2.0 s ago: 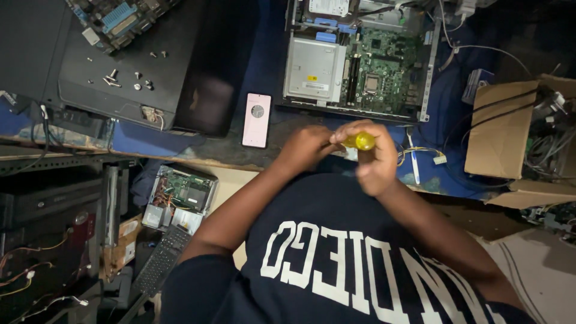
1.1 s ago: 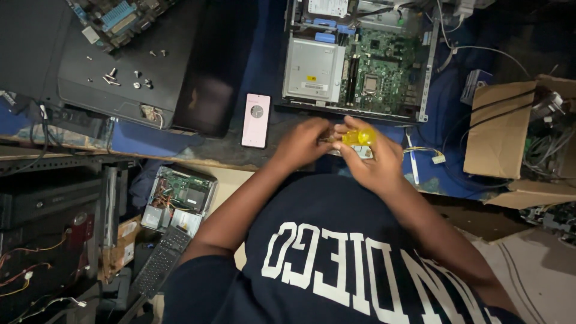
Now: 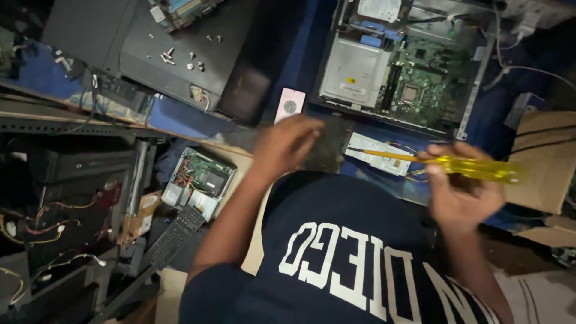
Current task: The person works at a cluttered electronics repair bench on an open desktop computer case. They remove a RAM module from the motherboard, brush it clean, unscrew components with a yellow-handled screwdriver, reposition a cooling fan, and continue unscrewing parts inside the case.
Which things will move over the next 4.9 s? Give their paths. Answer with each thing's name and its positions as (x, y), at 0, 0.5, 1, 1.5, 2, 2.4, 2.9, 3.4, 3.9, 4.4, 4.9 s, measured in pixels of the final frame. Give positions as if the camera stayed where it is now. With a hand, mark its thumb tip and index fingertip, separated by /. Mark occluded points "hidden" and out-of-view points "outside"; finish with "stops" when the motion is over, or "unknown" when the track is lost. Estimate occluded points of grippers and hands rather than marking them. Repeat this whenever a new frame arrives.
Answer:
yellow-handled screwdriver: (441, 163) (468, 173) (493, 194) (458, 186) (388, 169) (388, 163) (387, 175) (492, 217) (495, 236) (399, 184) (440, 168)
silver power supply with fan: (379, 154) (379, 154) (379, 154) (378, 155) (382, 156) (380, 155) (380, 163) (385, 163) (381, 164) (384, 168) (388, 161)
small screw: (269, 113) (152, 60) hidden hidden hidden hidden hidden hidden hidden hidden hidden
left hand: (313, 138)/(317, 126) (153, 66)/(136, 52) (158, 119)/(152, 120) (339, 164)/(348, 123) (344, 162)/(348, 127) (347, 162)/(345, 133) (344, 158)/(346, 137) (333, 178)/(339, 135) (322, 171)/(342, 137) (340, 166)/(342, 144) (350, 173)/(357, 141)
right hand: (432, 162)/(455, 148) (465, 169)/(484, 159) (508, 194)/(530, 184) (441, 184)/(443, 181) (370, 176)/(397, 150) (373, 167)/(390, 156) (369, 177)/(379, 167) (511, 188)/(520, 191) (523, 212)/(528, 211) (383, 187)/(398, 162) (426, 159)/(425, 155)

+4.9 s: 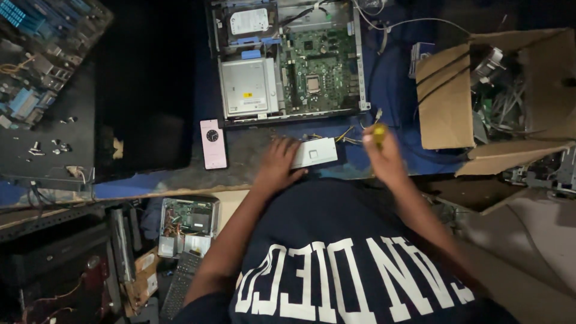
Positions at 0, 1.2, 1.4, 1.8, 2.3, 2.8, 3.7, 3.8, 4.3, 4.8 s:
yellow-handled screwdriver: (378, 136) (379, 136) (371, 143) (367, 147) (354, 140) (365, 144) (376, 140) (378, 141) (382, 145) (408, 139)
left hand: (306, 170)/(299, 139) (346, 146)/(349, 139) (343, 150)/(344, 140) (342, 154)/(345, 142) (354, 147)/(350, 135) (360, 148)/(355, 136) (332, 142)/(341, 127) (326, 144)/(336, 129) (333, 152)/(339, 143) (229, 150)/(231, 137)
right hand: (362, 133)/(362, 129) (378, 137)/(375, 133) (394, 151)/(367, 151) (381, 151)/(361, 149) (365, 143)/(360, 128) (375, 152)/(379, 129) (375, 142)/(384, 129) (377, 144)/(387, 130) (385, 148)/(395, 132) (417, 140)/(430, 125)

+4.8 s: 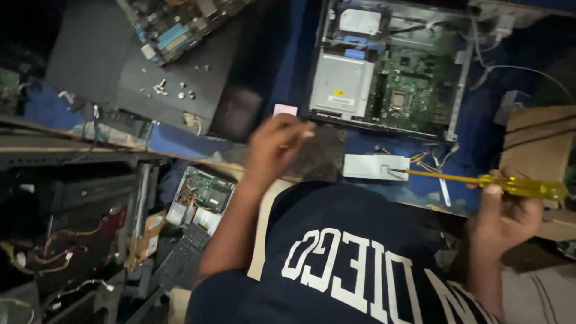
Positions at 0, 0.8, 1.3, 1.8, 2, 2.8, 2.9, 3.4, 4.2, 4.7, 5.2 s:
yellow-handled screwdriver: (481, 182) (467, 177) (437, 176) (398, 169) (395, 169) (390, 170) (387, 171) (385, 159) (370, 160) (373, 155) (378, 159)
silver power supply with fan: (376, 167) (376, 167) (376, 167) (373, 167) (372, 167) (363, 166) (361, 165) (372, 167) (363, 169) (368, 168) (370, 168)
left hand: (299, 140)/(309, 128) (130, 83)/(123, 63) (348, 162)/(360, 145) (357, 168)/(366, 165) (356, 168)/(364, 164) (349, 168)/(357, 162) (350, 168)/(357, 162) (360, 164)/(363, 154) stops
right hand: (494, 186)/(511, 175) (479, 180)/(488, 168) (439, 182)/(447, 172) (395, 174)/(399, 161) (391, 174)/(396, 161) (410, 180)/(389, 177) (408, 177)/(389, 184) (413, 145)/(386, 155) (369, 165)/(377, 150) (362, 167)/(376, 152) (362, 164)/(369, 155)

